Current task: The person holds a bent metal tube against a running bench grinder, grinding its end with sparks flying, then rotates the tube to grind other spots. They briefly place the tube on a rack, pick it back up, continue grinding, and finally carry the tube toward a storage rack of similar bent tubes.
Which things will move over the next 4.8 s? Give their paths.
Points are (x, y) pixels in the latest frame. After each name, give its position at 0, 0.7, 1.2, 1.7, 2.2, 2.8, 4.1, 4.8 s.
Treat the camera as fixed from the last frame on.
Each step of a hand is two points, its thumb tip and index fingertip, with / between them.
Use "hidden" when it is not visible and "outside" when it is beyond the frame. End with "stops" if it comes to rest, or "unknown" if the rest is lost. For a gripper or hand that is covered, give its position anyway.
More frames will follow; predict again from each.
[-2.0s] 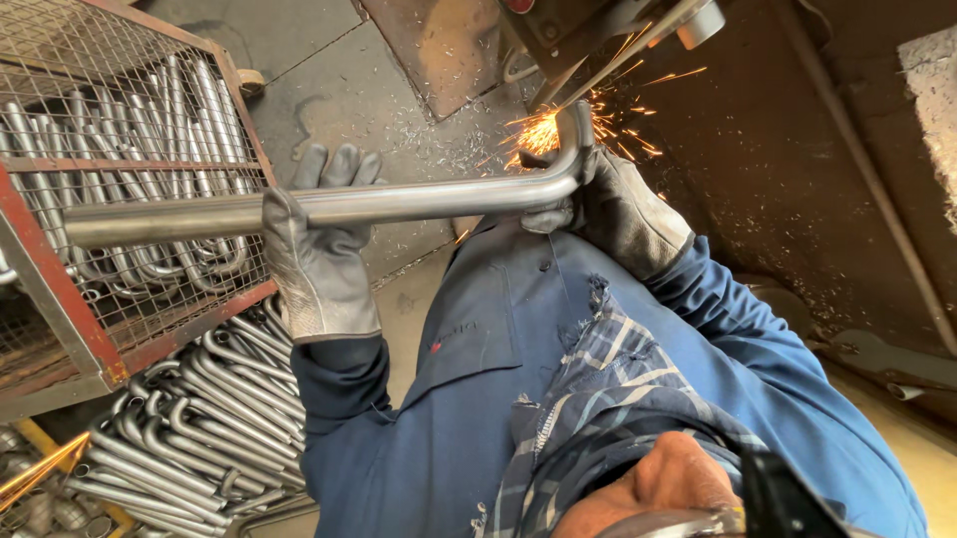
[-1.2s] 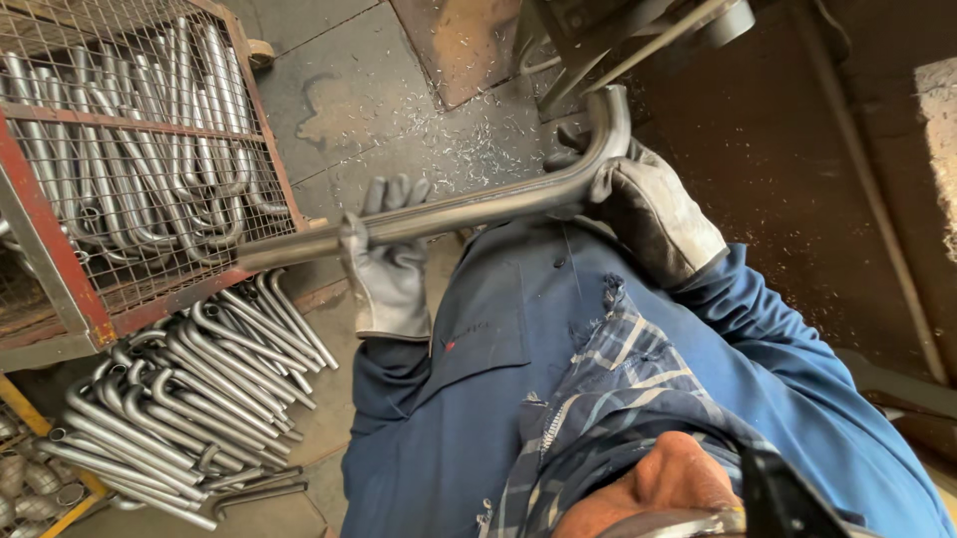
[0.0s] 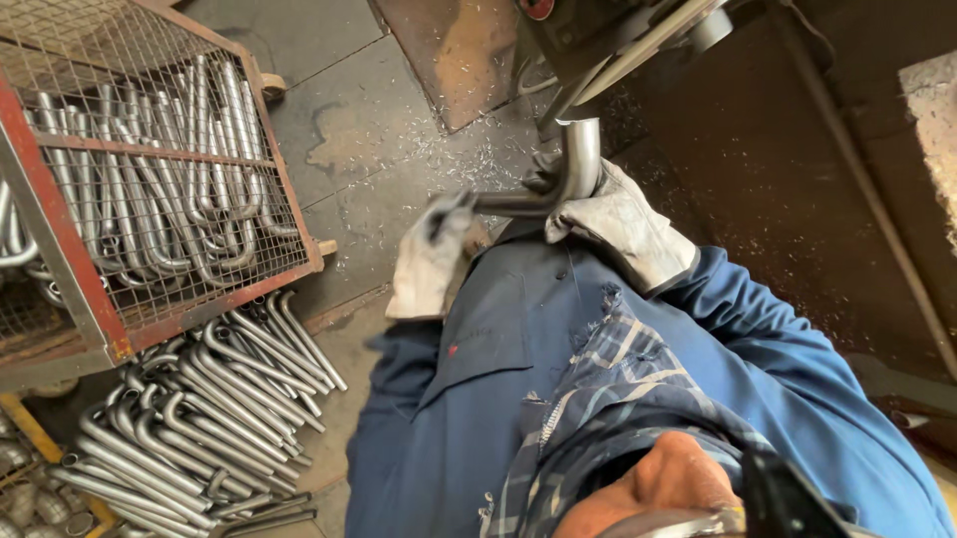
bent metal tube: (508, 205) (603, 192) (588, 203) (558, 196) (661, 184) (689, 160) (704, 154) (626, 165)
left hand: (462, 217)/(461, 199) (589, 123)/(599, 141) (561, 141)/(573, 158) (574, 165)/(563, 136) (529, 110)/(598, 102) (511, 107)/(564, 88) (519, 106)/(573, 96) (519, 175)/(565, 157)
right hand: (559, 210)/(547, 167) (577, 162)/(597, 129) (562, 179)/(584, 138) (580, 181)/(564, 166) (742, 180)/(699, 169) (804, 143)/(775, 149) (824, 139)/(786, 117) (667, 152)/(642, 159)

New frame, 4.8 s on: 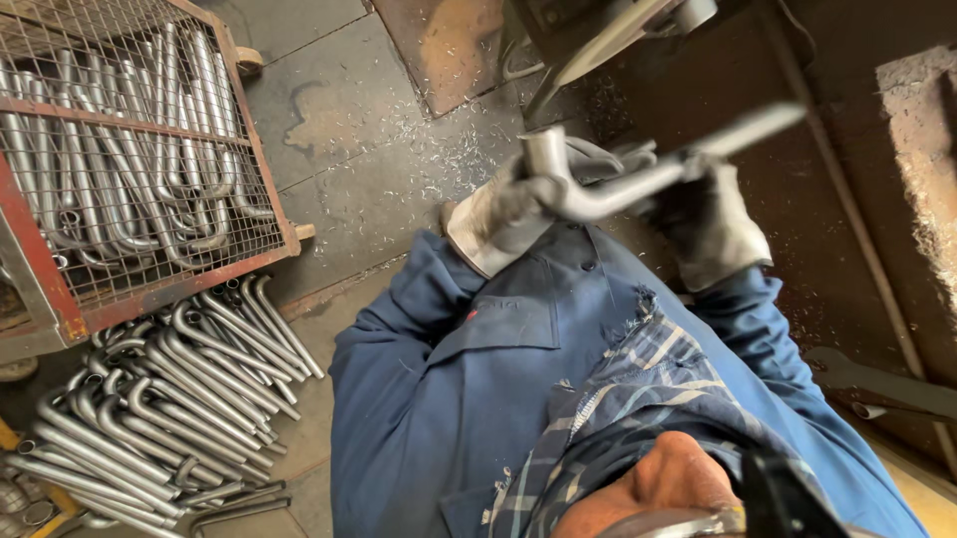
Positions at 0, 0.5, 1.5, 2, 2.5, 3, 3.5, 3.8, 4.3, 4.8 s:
bent metal tube: (650, 179) (472, 194) (455, 188) (444, 182) (465, 175) (469, 178) (464, 189) (450, 188) (443, 177) (477, 184)
left hand: (554, 189)/(595, 170) (542, 199)/(542, 139) (340, 183)/(377, 158) (333, 176)/(372, 151) (351, 166)/(390, 141) (354, 176)/(394, 152) (350, 194)/(391, 169) (335, 189)/(380, 164) (335, 166)/(371, 144) (369, 176)/(406, 158)
right hand: (686, 166)/(661, 171) (562, 228)/(552, 175) (577, 142)/(569, 139) (559, 143)/(541, 122) (589, 137)/(569, 125) (607, 127)/(587, 138) (595, 126)/(576, 127) (592, 122)/(571, 127) (605, 115)/(574, 110) (619, 143)/(604, 135)

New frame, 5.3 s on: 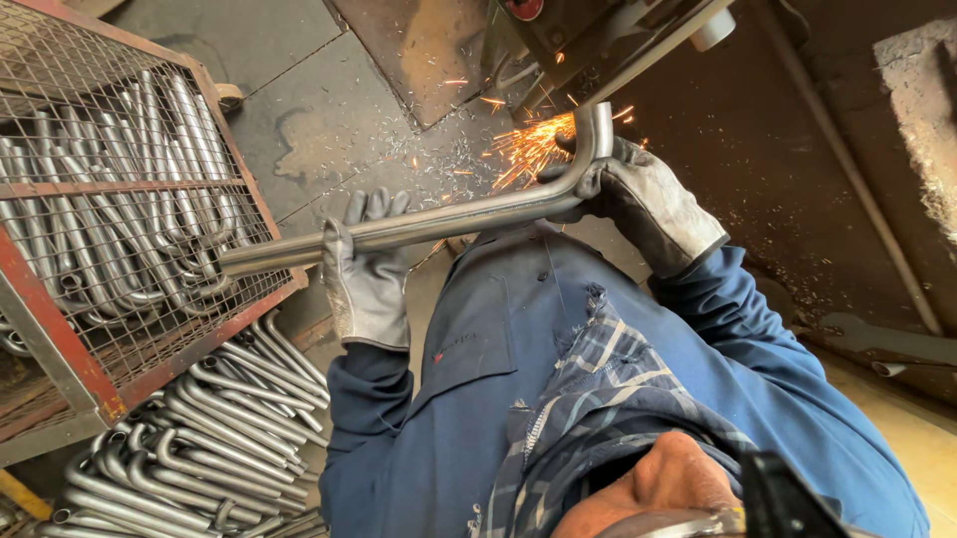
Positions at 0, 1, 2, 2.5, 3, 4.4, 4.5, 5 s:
bent metal tube: (441, 223) (341, 282) (331, 298) (350, 272) (444, 214) (662, 163) (657, 164) (643, 174)
left hand: (327, 224)/(362, 196) (244, 387)/(226, 335) (445, 502)/(434, 461) (468, 482)/(455, 444) (470, 364)/(462, 320) (563, 142)/(568, 137) (555, 149)/(561, 144) (593, 144)/(591, 144)
right hand: (586, 168)/(551, 175) (568, 219)/(564, 211) (547, 202)/(527, 179) (574, 200)/(536, 139) (553, 247)/(563, 257) (576, 149)/(611, 123) (568, 152)/(605, 123) (578, 161)/(611, 140)

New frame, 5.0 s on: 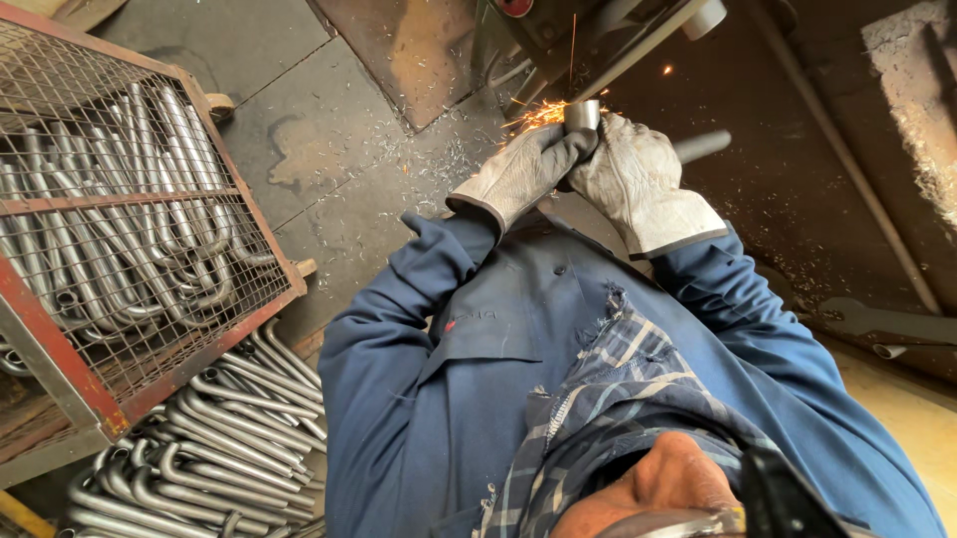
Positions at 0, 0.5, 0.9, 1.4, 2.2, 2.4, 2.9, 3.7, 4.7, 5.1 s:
bent metal tube: (636, 161) (568, 162) (568, 167) (536, 161) (443, 214) (441, 206) (422, 218) (337, 185) (358, 172) (381, 224)
left hand: (588, 136)/(586, 137) (536, 158)/(522, 130) (510, 184)/(525, 182) (406, 153)/(409, 140) (330, 259)/(357, 207) (333, 255)/(367, 208) (316, 274)/(338, 221) (204, 210)/(239, 138) (259, 165)/(293, 132) (283, 253)/(307, 208)
right hand: (574, 153)/(603, 132) (542, 174)/(545, 147) (543, 219)/(536, 183) (563, 236)/(543, 191) (556, 110)/(537, 137) (547, 137)/(521, 117) (561, 93)/(522, 99) (517, 158)/(527, 136) (539, 120)/(518, 131) (547, 111)/(528, 130)

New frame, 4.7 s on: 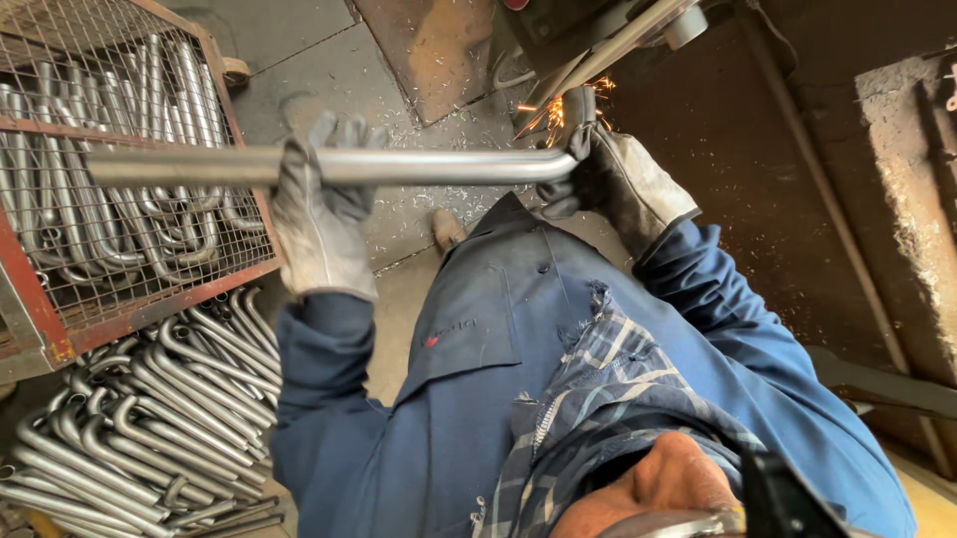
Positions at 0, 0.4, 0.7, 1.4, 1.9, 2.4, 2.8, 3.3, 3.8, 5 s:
bent metal tube: (381, 167) (395, 221) (425, 223) (442, 214) (395, 228) (394, 246) (435, 276) (447, 259) (352, 395) (65, 533)
left hand: (288, 148)/(325, 121) (296, 236)/(326, 195) (323, 256)/(343, 205) (327, 238)/(362, 197) (300, 271)/(291, 204) (309, 312)/(288, 245) (375, 352)/(346, 302) (386, 448)/(369, 397) (384, 509)/(365, 503) outside
right hand: (562, 143)/(540, 150) (571, 136)/(549, 151) (606, 139)/(591, 148) (608, 142)/(595, 163) (561, 191)/(531, 120) (552, 165)/(515, 104) (551, 140)/(503, 99) (475, 90)/(430, 74) (311, 129)/(263, 92) (226, 163)/(152, 152)

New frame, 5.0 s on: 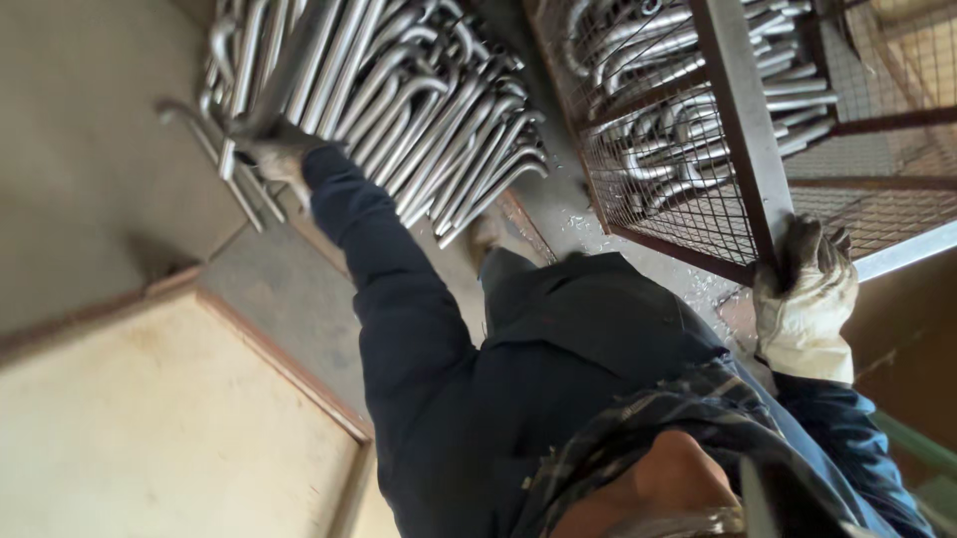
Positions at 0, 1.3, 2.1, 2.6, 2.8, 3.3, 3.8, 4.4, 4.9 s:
left hand: (204, 108)/(190, 98) outside (665, 67)/(621, 51) (666, 99)/(637, 82) (663, 76)/(656, 76) (717, 10)/outside outside (698, 41)/(665, 26) (703, 77)/(668, 61)
right hand: (769, 261)/(797, 223) (668, 221)/(729, 159) (714, 294)/(764, 239) (731, 313)/(786, 268) (733, 313)/(783, 275) (726, 255)/(817, 212) (702, 217)/(784, 172) (721, 268)/(793, 227) (743, 294)/(815, 252)

